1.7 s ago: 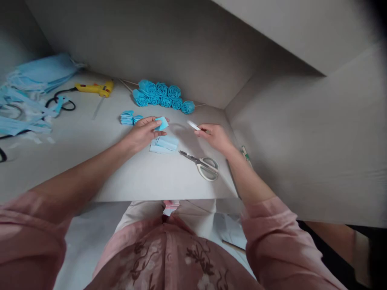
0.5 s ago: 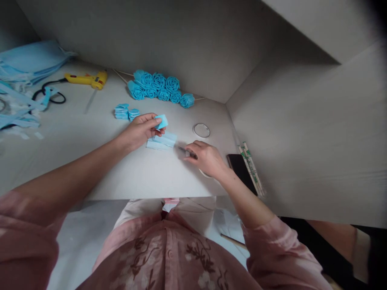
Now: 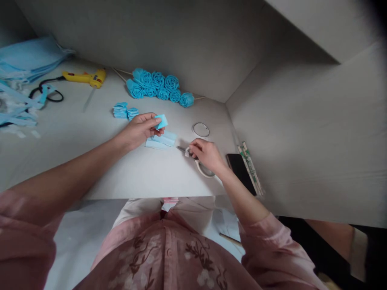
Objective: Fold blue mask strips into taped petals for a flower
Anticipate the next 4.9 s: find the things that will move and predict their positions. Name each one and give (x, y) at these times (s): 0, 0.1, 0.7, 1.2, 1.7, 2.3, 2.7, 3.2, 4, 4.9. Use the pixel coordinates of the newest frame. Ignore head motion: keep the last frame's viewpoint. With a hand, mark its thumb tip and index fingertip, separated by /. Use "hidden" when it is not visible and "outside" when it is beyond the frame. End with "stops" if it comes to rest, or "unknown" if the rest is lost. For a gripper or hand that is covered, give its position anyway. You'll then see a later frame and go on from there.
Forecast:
folded blue mask petal: (161, 122) (162, 122) (167, 129) (167, 134) (167, 133) (165, 131) (165, 130) (167, 134) (166, 132) (165, 129)
left hand: (163, 120)/(160, 125) (164, 120)/(160, 125) (169, 128)/(164, 133) (172, 133)/(165, 138) (171, 132)/(166, 136) (169, 129)/(165, 134) (168, 129)/(165, 133) (171, 133)/(164, 137) (171, 131)/(165, 135) (170, 127)/(165, 130)
right hand: (191, 147)/(190, 150) (192, 145)/(191, 149) (189, 122)/(184, 122) (178, 127)/(172, 126) (174, 132)/(166, 131) (172, 132)/(167, 131) (172, 132)/(166, 131) (178, 129)/(171, 126) (173, 131)/(167, 130) (169, 133)/(166, 129)

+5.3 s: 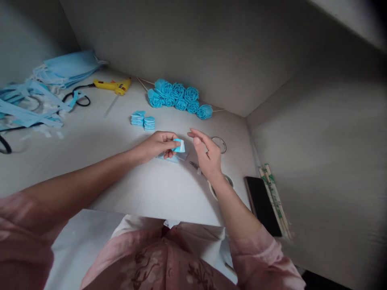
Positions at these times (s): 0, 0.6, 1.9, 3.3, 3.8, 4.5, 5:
folded blue mask petal: (180, 146) (182, 141) (185, 141) (180, 138) stops
left hand: (183, 145)/(176, 148) (185, 145)/(180, 148) (184, 145)/(177, 149) (180, 143)/(175, 145) stops
right hand: (193, 141)/(187, 132) (189, 142)/(187, 129) (187, 142)/(186, 132) (191, 139)/(189, 127) (204, 169)/(201, 167) (200, 177)/(198, 172) (205, 172)/(201, 173)

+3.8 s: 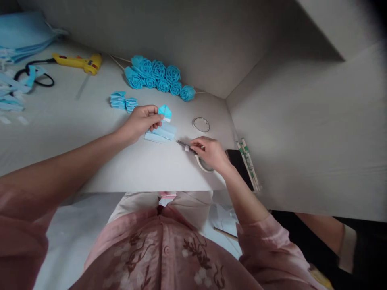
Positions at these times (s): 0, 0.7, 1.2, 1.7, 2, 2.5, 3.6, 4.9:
folded blue mask petal: (164, 114) (165, 114) (165, 114) (166, 115) (171, 121) (170, 119) (169, 120) (172, 125)
left hand: (165, 118)/(159, 121) (164, 119)/(159, 122) (164, 119)/(160, 122) (166, 121)/(161, 124) (171, 125)/(164, 129) (172, 124)/(164, 128) (173, 124)/(166, 128) (171, 128)/(164, 131)
right hand: (191, 145)/(189, 144) (188, 153)/(187, 149) (193, 148)/(189, 150) (197, 145)/(194, 147) (198, 130)/(195, 130) (182, 125)/(176, 126) (175, 125)/(173, 131) (174, 126)/(173, 110)

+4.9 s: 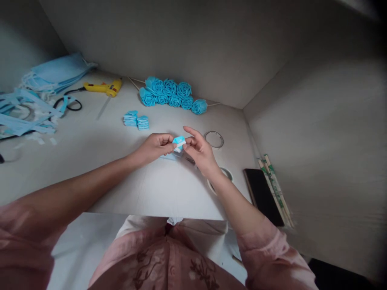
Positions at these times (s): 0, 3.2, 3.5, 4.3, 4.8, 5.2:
folded blue mask petal: (179, 143) (143, 111) hidden hidden hidden hidden
pale blue mask piece: hidden (173, 147) (173, 147) (171, 144) (181, 140) (191, 133)
right hand: (181, 145)/(182, 127) (143, 109)/(145, 108) (143, 109)/(141, 110) (179, 147)/(182, 144) (189, 144)/(187, 135) (201, 136)/(196, 136)

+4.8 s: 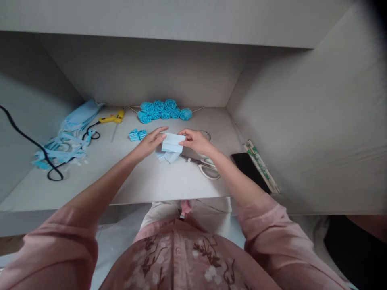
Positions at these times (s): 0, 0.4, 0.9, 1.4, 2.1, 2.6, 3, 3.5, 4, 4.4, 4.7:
white-handled scissors: (204, 166) (204, 166) (204, 166) (204, 166) (203, 164) (216, 158) (208, 157) stops
pale blue mask piece: (174, 143) (182, 136) (185, 135) (184, 131) (195, 174) (204, 164) stops
small pile of pale blue mask strips: (169, 156) (169, 156) (175, 154) (178, 148) (171, 146) stops
stacked bunch of blue petals: (137, 135) (137, 135) (137, 135) (137, 135) (137, 135) (137, 135) (143, 139) (148, 143) (148, 142) (144, 149) (144, 147)
left hand: (167, 134)/(168, 128) (156, 136)/(158, 133) (169, 163)/(172, 158) (176, 145)/(177, 143) (164, 137)/(167, 135) (142, 126)/(145, 124) (148, 142)/(149, 133) (152, 150)/(153, 138) (155, 154)/(156, 138) (150, 165)/(152, 148) (148, 161)/(153, 148)
right hand: (179, 143)/(177, 138) (189, 136)/(186, 137) (190, 134)/(189, 137) (191, 132)/(189, 137) (204, 171)/(195, 170) (213, 166)/(209, 162) stops

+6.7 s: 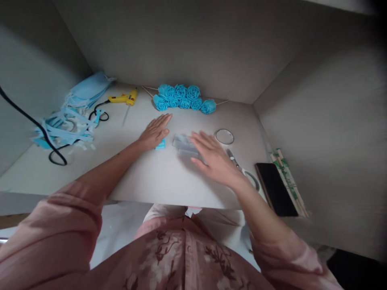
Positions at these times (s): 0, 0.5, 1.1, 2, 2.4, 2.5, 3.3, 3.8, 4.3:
left hand: (169, 129)/(171, 116) (168, 130)/(173, 119) (150, 115)/(167, 107) (153, 138)/(159, 122) (149, 153)/(155, 133) (151, 152)/(156, 134) (149, 144)/(148, 133) (152, 137)/(152, 130) (151, 138)/(154, 138)
right hand: (192, 158)/(188, 140) (168, 150)/(160, 146) (162, 147)/(156, 137) (161, 150)/(154, 131) (164, 152)/(158, 122) (164, 151)/(158, 122) (169, 147)/(163, 125) (169, 144)/(162, 132) (172, 142)/(164, 138)

